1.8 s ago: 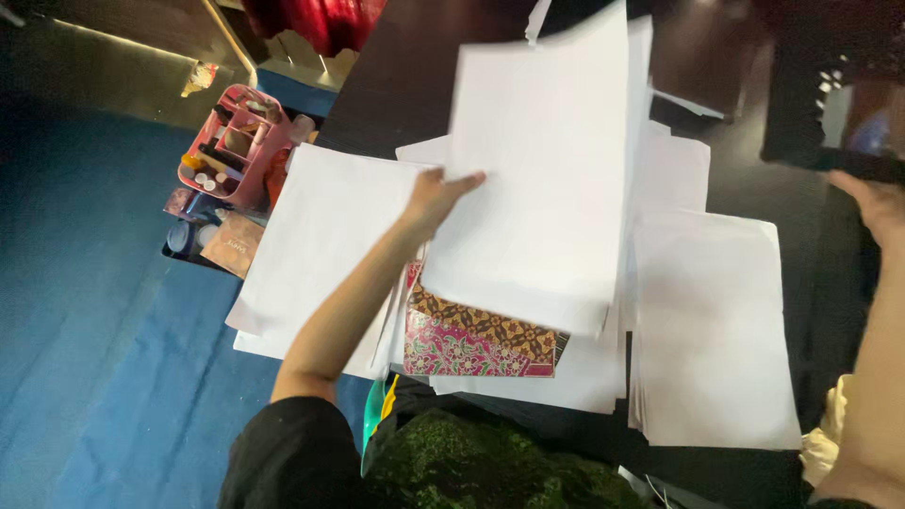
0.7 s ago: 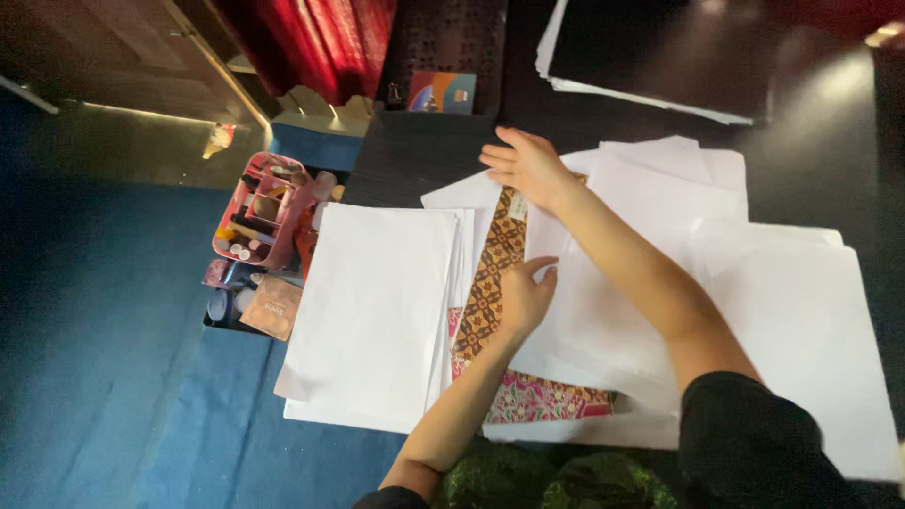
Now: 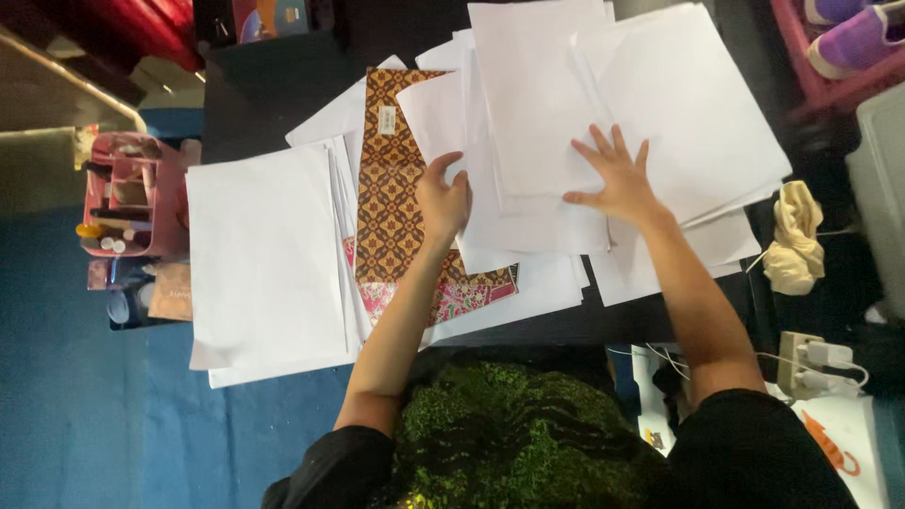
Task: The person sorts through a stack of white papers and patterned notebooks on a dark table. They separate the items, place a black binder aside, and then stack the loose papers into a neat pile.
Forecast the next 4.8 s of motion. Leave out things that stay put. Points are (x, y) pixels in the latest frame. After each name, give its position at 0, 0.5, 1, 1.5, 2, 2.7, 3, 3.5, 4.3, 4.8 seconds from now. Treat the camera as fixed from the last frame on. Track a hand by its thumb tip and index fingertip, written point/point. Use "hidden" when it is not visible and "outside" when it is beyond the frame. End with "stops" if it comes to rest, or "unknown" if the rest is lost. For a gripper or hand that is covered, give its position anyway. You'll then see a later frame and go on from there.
brown batik notebook: (396, 191) (396, 191) (396, 191) (396, 191) (396, 191) (396, 191) (457, 206) (482, 245) stops
pink patterned notebook: (445, 297) (445, 297) (445, 297) (445, 297) (445, 297) (445, 297) (486, 316) (486, 332) stops
bunch of white sheets: (530, 141) (545, 134) (484, 184) stops
stack of white paper: (686, 113) (681, 63) (719, 38) stops
stack of white paper: (271, 262) (271, 262) (293, 273) (211, 272) (558, 136) (593, 110) (598, 114) (608, 118) stops
left hand: (465, 174)/(460, 156) (514, 238)/(487, 211) (235, 300)/(185, 316) (210, 370)/(201, 366) (484, 182)/(483, 186) (377, 183)/(326, 181) (436, 206)/(377, 203) (413, 56)/(346, 21) outside outside
right hand: (566, 202)/(577, 144) (601, 150)/(588, 102) (494, 290)/(471, 249) (486, 291)/(472, 256) (665, 196)/(636, 186) (574, 236)/(595, 197) (584, 197)/(594, 160) (606, 134)/(616, 126) (591, 49)/(579, 48) (571, 70)/(561, 70)

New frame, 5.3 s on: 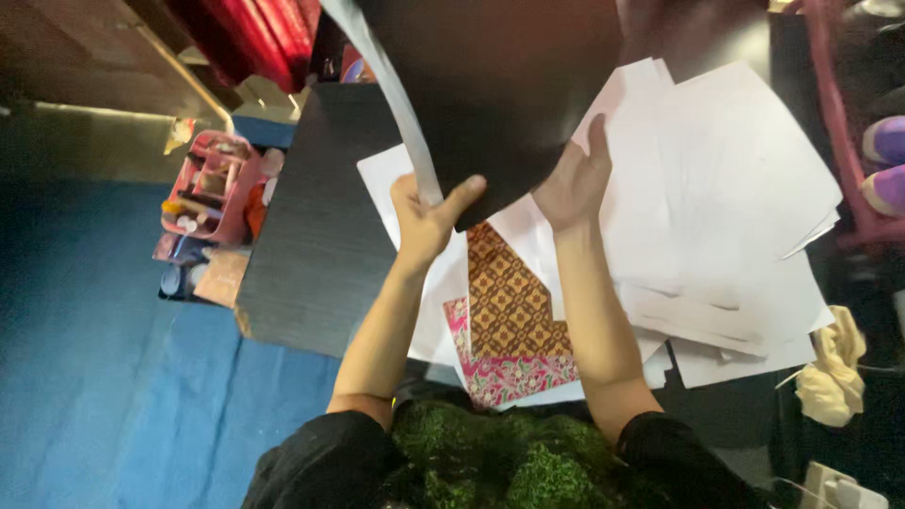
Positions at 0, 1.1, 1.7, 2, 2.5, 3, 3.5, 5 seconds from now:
black binder: (488, 92) (460, 140) (297, 211) (311, 184) (320, 172) stops
white paper sheet: hidden hidden hidden hidden hidden (439, 172) (425, 156) (663, 237)
left hand: (478, 184)/(459, 197) (360, 246)/(337, 229) (246, 238)/(238, 242) (262, 212)/(259, 209) (369, 195)/(363, 161) (464, 151)/(432, 132) (502, 132)/(489, 112) (517, 238)/(488, 222)
right hand: (599, 125)/(535, 107) (492, 207)/(517, 185) (335, 247)/(346, 214) (364, 256)/(378, 242) (492, 288)/(498, 274) (501, 311)/(511, 284) (501, 311)/(512, 282) (691, 258)/(704, 258)

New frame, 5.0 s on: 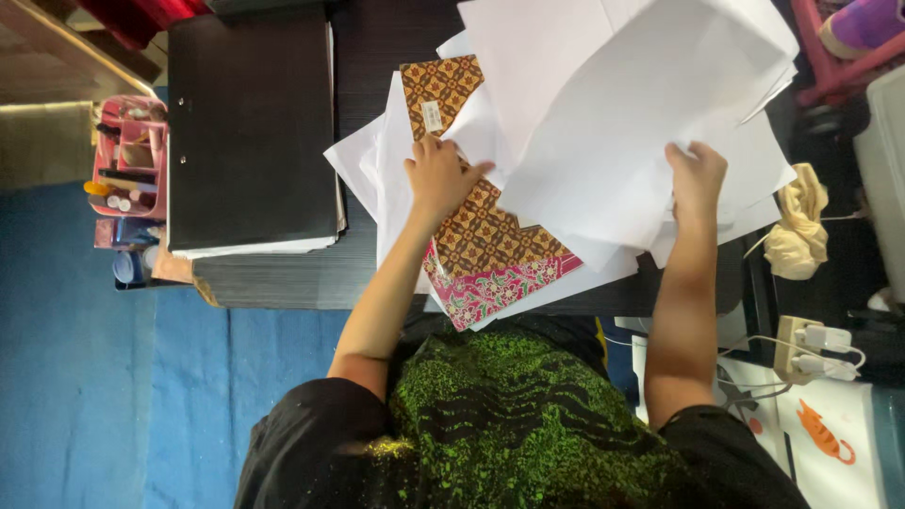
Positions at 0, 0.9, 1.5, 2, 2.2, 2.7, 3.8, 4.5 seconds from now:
brown batik notebook: (474, 205) (450, 114) (578, 131) (672, 122) (671, 151) (524, 105) outside hidden
pink patterned notebook: (495, 287) (495, 287) (511, 242) (382, 185) (368, 139) (421, 159) stops
white paper sheet: (643, 127) (597, 107) stops
left hand: (485, 160)/(452, 148) (477, 248)/(500, 213) (486, 224)/(455, 177) (350, 236)/(341, 222) (350, 190)/(342, 186) (458, 209)/(451, 165) outside (406, 148)/(371, 111)
right hand: (675, 146)/(688, 144) (507, 220)/(522, 145) (576, 187)/(586, 169) (660, 179)/(656, 147) (664, 186)/(643, 155) (551, 148)/(554, 121) (491, 161)/(484, 142) (476, 140)/(468, 136)

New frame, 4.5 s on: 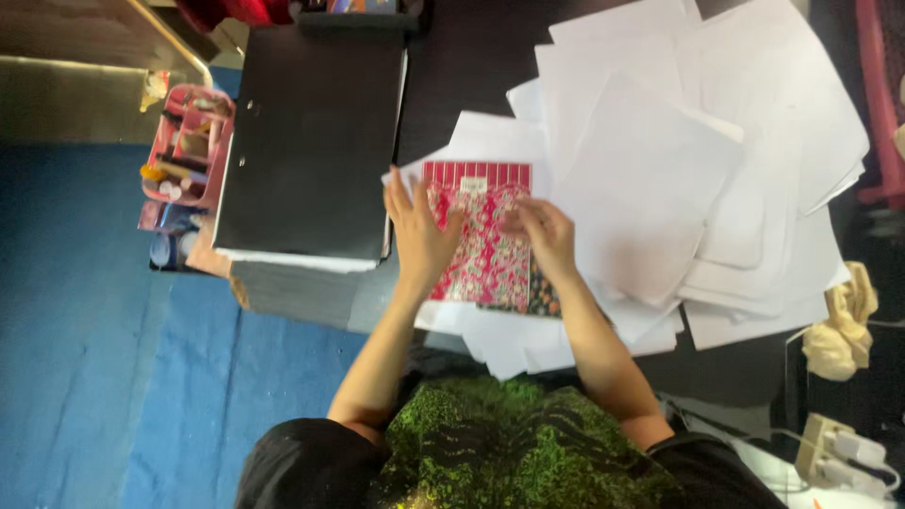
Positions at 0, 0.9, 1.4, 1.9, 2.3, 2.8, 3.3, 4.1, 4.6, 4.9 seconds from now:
pink patterned notebook: (477, 233) (471, 209) (457, 321) (465, 286) (521, 282) (450, 91) outside outside outside outside
left hand: (454, 207)/(428, 169) (441, 257)/(451, 243) (424, 242)/(418, 255) (451, 202)/(430, 187) (487, 278)/(491, 258) (363, 182)/(324, 151) outside unknown
right hand: (524, 208)/(516, 201) (522, 251)/(552, 198) (530, 396)/(540, 263) (516, 302)/(515, 301) (554, 268)/(553, 262) (558, 246)/(577, 216) (561, 247)/(559, 236) (566, 272)/(565, 258) (567, 283)/(560, 272) (560, 261)/(554, 259)

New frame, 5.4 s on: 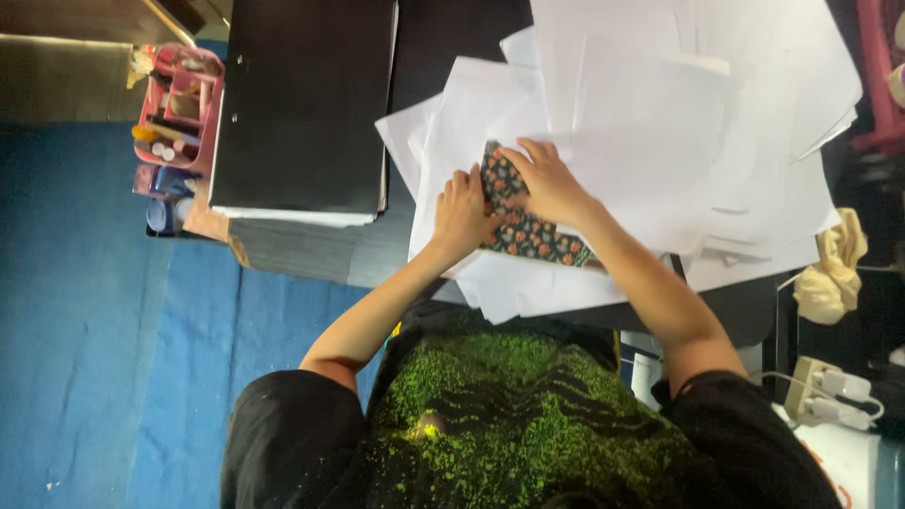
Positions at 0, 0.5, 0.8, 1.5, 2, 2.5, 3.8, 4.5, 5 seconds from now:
dark floral notebook: (526, 219) (514, 201) (491, 147) (498, 160) outside outside hidden hidden hidden
white paper sheet: (651, 141) (651, 141) (651, 141) (651, 141) (651, 141) (651, 141) (651, 141) (635, 118) (623, 139)
white paper sheet: (474, 127) (474, 127) (453, 94) (437, 97) (442, 144) (442, 144) (442, 144) (488, 151) (474, 176)
left hand: (506, 220)/(477, 168) (474, 187)/(460, 162) (418, 163)/(385, 121) (435, 193)/(437, 182) (368, 64)/(375, 44) outside (491, 203)/(469, 171) (476, 170)/(446, 136) (430, 193)/(421, 178)
right hand: (510, 202)/(503, 157) (491, 186)/(491, 128) (522, 110)/(530, 83) (573, 144)/(532, 128) (500, 49)/outside outside (645, 188)/(678, 177) (643, 187)/(692, 173) (672, 212)/(690, 192)

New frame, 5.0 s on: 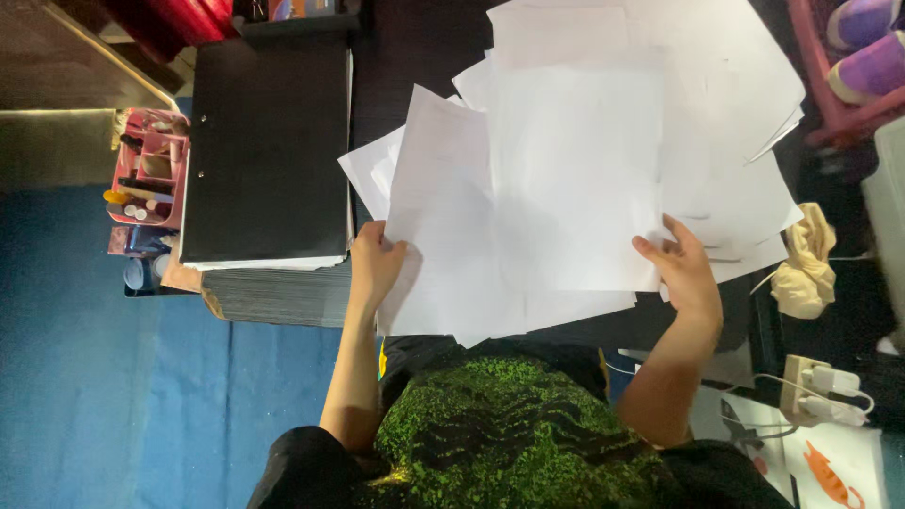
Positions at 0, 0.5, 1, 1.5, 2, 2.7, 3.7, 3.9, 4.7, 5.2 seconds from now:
white paper sheet: (580, 177) (509, 229) (451, 228) (390, 200) (465, 235) hidden hidden hidden hidden hidden
white paper sheet: (445, 219) (426, 256) (451, 255) (397, 214) (465, 242) hidden hidden hidden hidden hidden
white paper sheet: hidden (568, 107) (568, 107) (576, 100) (584, 111) (443, 207) (456, 234) (451, 234) (471, 334) hidden
white paper sheet: hidden hidden hidden hidden hidden (589, 120) (576, 117) (579, 110) (460, 210) (451, 229)
left hand: (404, 240)/(394, 225) (401, 240)/(406, 223) (394, 254)/(399, 225) (374, 255)/(365, 239) (414, 228)/(376, 194) (397, 220)/(417, 215) (405, 228)/(391, 207) (397, 235)/(385, 202) (376, 212)/(401, 218) (409, 237)/(345, 191)
right hand: (640, 237)/(657, 214) (594, 239)/(614, 215) (525, 252)/(527, 233) (600, 161)/(647, 146) (648, 173)/(665, 167) (540, 237)/(547, 256) (597, 179)/(633, 174) (617, 181)/(639, 170) (539, 261)/(539, 249) (605, 194)/(647, 179)

